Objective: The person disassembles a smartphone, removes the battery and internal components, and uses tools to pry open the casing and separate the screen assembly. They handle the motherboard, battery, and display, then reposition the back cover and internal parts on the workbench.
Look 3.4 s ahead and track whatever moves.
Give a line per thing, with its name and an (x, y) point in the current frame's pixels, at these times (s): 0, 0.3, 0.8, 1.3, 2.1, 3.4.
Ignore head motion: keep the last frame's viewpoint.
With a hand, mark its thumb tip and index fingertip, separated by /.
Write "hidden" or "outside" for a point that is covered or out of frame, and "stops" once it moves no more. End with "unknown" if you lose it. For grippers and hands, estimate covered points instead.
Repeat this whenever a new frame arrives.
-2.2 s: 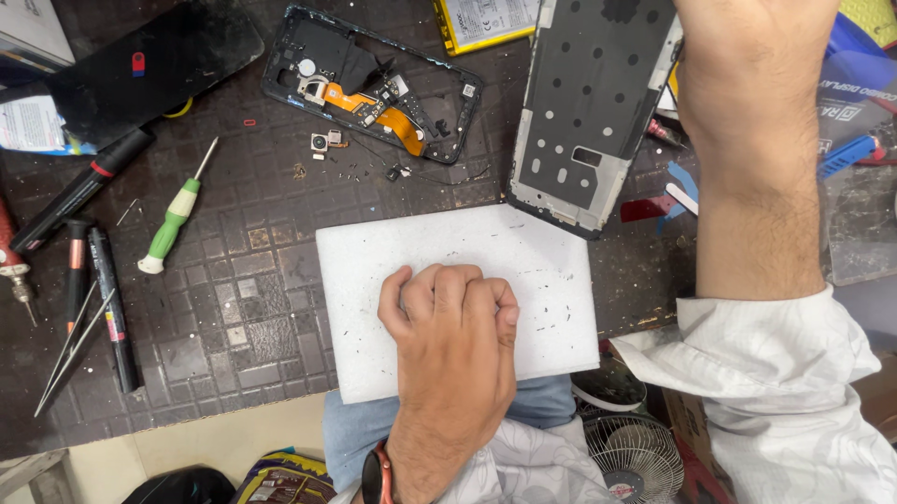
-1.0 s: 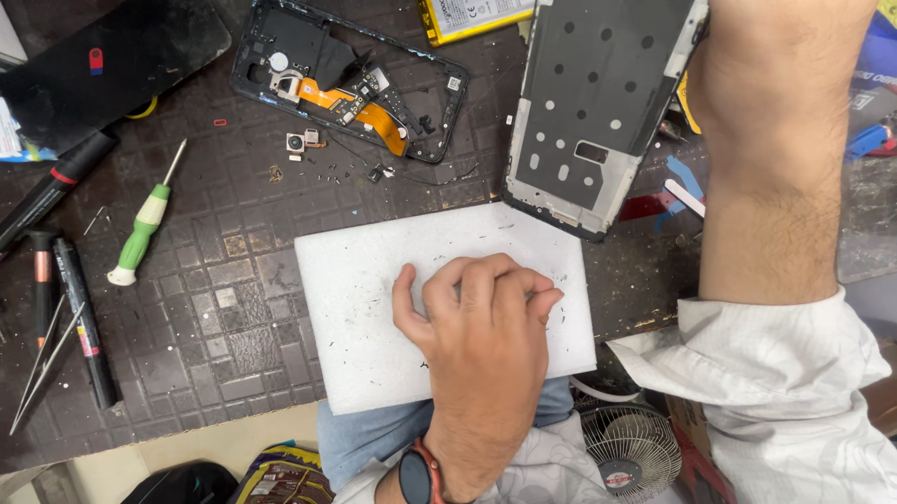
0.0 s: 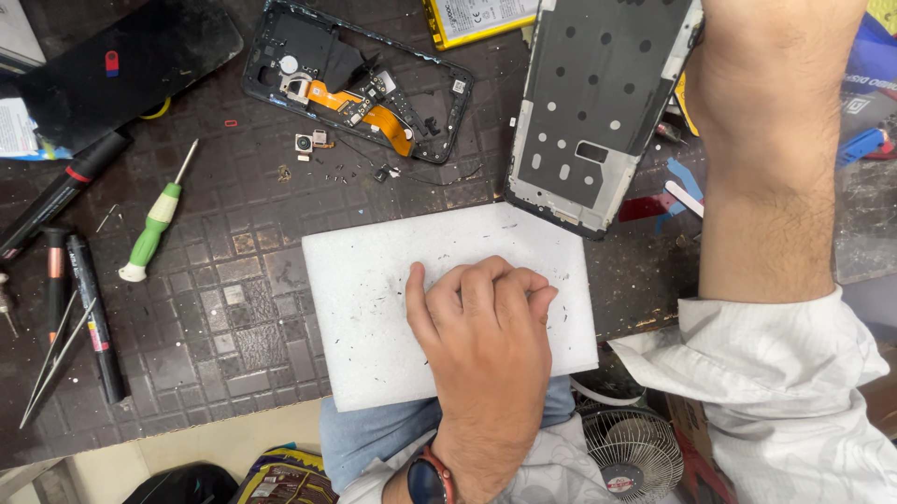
phone display frame with dotted grey back: (596, 101) (595, 100) (595, 96) (596, 96) (612, 88) (632, 74)
white foam pad: (450, 304) (450, 304) (445, 302) (457, 304) (454, 307) (442, 320)
left hand: (553, 290)/(525, 278) (544, 278)/(534, 269) (558, 243)/(552, 237) (584, 239)/(565, 246) (594, 237)/(558, 240) (396, 429)/(374, 400)

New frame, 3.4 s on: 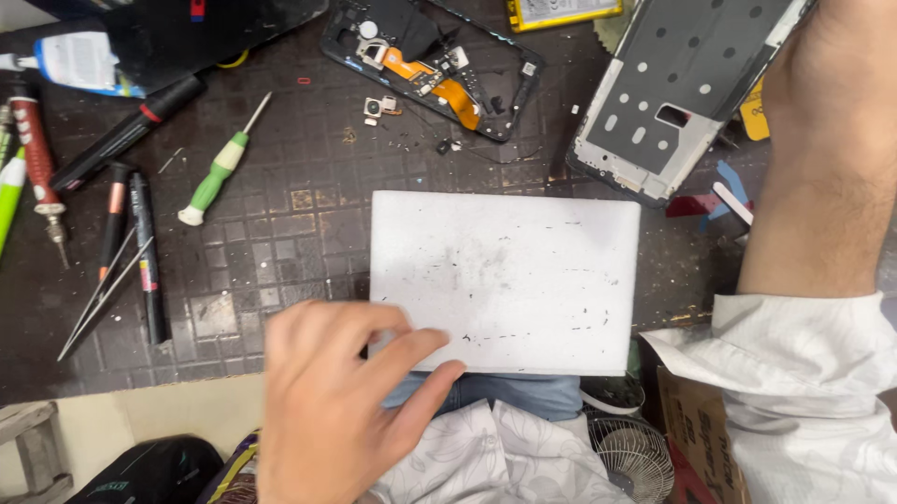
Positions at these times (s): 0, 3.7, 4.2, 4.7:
left hand: (445, 383)/(429, 351) (392, 303)/(372, 296) (395, 295)/(383, 306) (387, 293)/(375, 291)

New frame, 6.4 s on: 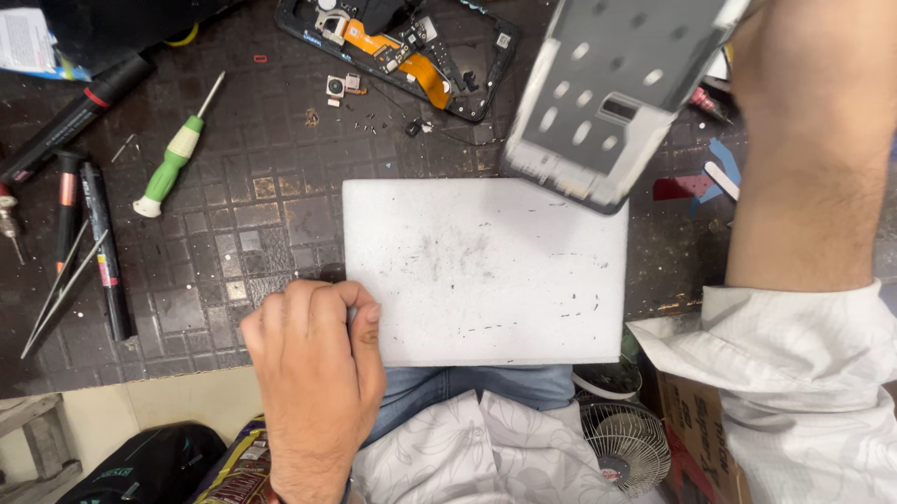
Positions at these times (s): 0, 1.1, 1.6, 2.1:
phone display frame with dotted grey back: hidden (507, 197) (500, 218) (497, 220)
left hand: (375, 308)/(356, 302) (480, 161)/(454, 117) (469, 177)/(439, 146) (462, 178)/(432, 148)

